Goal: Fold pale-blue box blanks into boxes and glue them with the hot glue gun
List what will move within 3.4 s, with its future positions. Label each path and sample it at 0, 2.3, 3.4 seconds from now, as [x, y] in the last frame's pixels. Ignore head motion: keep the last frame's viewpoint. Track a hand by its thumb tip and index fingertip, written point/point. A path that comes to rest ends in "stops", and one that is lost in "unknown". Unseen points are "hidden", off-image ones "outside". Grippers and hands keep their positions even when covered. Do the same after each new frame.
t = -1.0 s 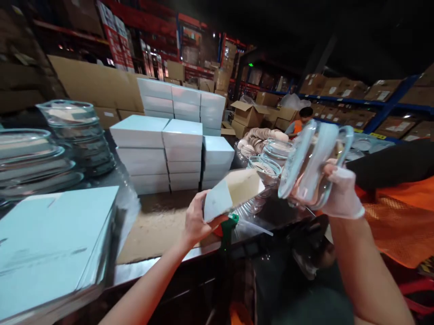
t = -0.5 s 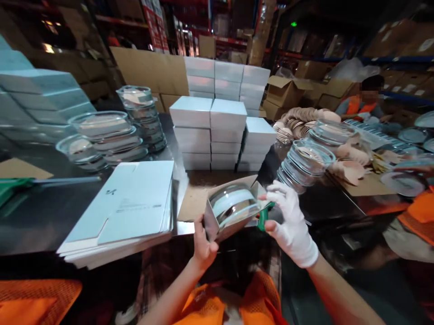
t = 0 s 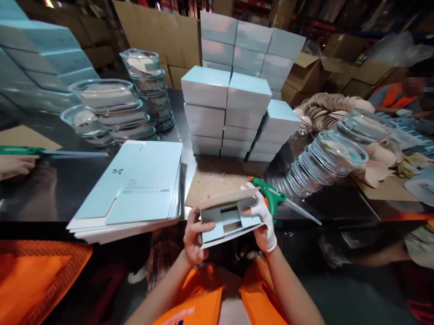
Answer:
pale-blue box: [229, 218] [236, 236] [233, 248]
green hot glue gun: [269, 192] [283, 222] [266, 189]
left hand: [207, 245]/[209, 227] [229, 228]/[224, 220] [221, 225]/[218, 220]
right hand: [255, 224]/[245, 204] [277, 229]/[273, 227] [255, 237]/[242, 215]

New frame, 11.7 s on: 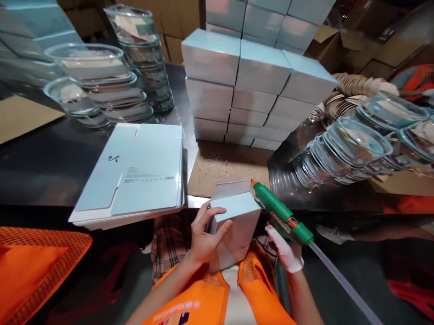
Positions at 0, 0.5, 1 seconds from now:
pale-blue box: [234, 226] [234, 233] [236, 238]
green hot glue gun: [280, 213] [275, 185] [273, 183]
left hand: [226, 220]/[223, 214] [221, 217]/[218, 212] [218, 220]/[213, 209]
right hand: [268, 228]/[269, 228] [274, 181]/[274, 195] [260, 199]/[249, 194]

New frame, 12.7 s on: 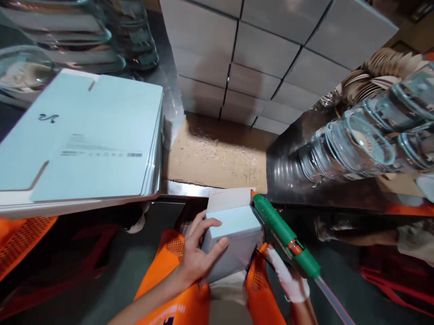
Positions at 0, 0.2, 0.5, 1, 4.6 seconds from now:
pale-blue box: [232, 237] [227, 234] [221, 242] [232, 250] hidden
green hot glue gun: hidden [298, 233] [276, 174] stops
left hand: [222, 237]/[217, 227] [215, 232]/[211, 223] [206, 234]/[203, 225] [218, 244]/[213, 235] [108, 137]/[133, 121]

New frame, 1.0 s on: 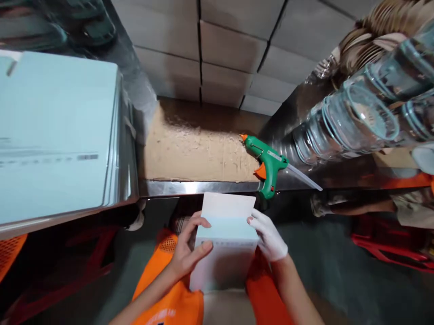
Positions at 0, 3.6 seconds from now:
left hand: [209, 242]/[205, 231] [3, 138]/[52, 111]

